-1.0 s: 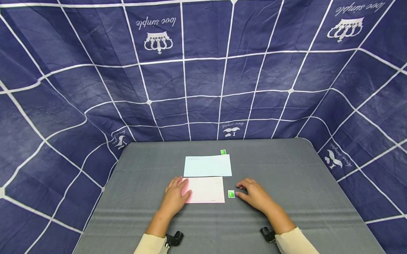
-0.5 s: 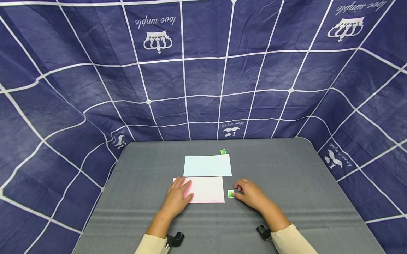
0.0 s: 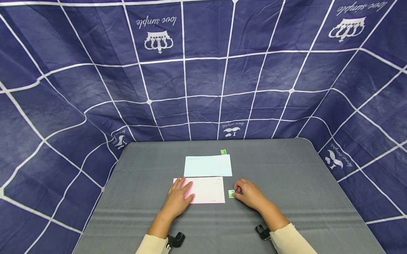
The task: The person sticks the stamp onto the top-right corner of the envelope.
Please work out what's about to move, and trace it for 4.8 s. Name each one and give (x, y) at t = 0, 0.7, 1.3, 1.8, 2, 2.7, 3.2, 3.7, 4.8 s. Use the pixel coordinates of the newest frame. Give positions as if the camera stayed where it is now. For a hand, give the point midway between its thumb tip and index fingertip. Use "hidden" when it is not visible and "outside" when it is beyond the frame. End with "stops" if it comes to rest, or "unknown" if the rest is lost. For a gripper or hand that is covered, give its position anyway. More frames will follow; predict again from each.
green postage stamp: (231, 194) (232, 194) (232, 192) (230, 189) (229, 188) (225, 185) (222, 183) (219, 182) (212, 179)
right hand: (233, 196) (233, 196) (234, 193) (232, 190) (231, 189) (226, 184) (223, 183) (220, 182) (215, 179)

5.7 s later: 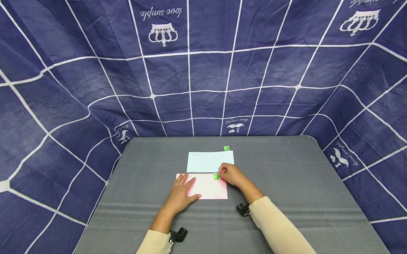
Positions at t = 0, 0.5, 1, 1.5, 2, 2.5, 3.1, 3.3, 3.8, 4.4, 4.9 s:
right hand: (219, 177) (218, 177) (216, 178) (216, 180) (215, 180) (216, 179) (220, 175) (222, 173) (226, 168) (232, 157) (233, 151)

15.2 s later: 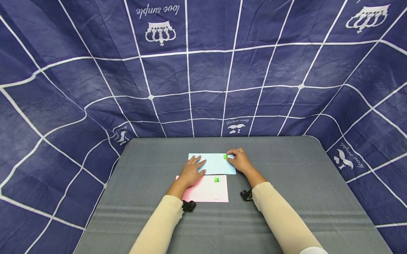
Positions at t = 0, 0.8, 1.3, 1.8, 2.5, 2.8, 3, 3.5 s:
right hand: (225, 158) (225, 158) (225, 158) (224, 158) (227, 156) (230, 155) (230, 154) (234, 152)

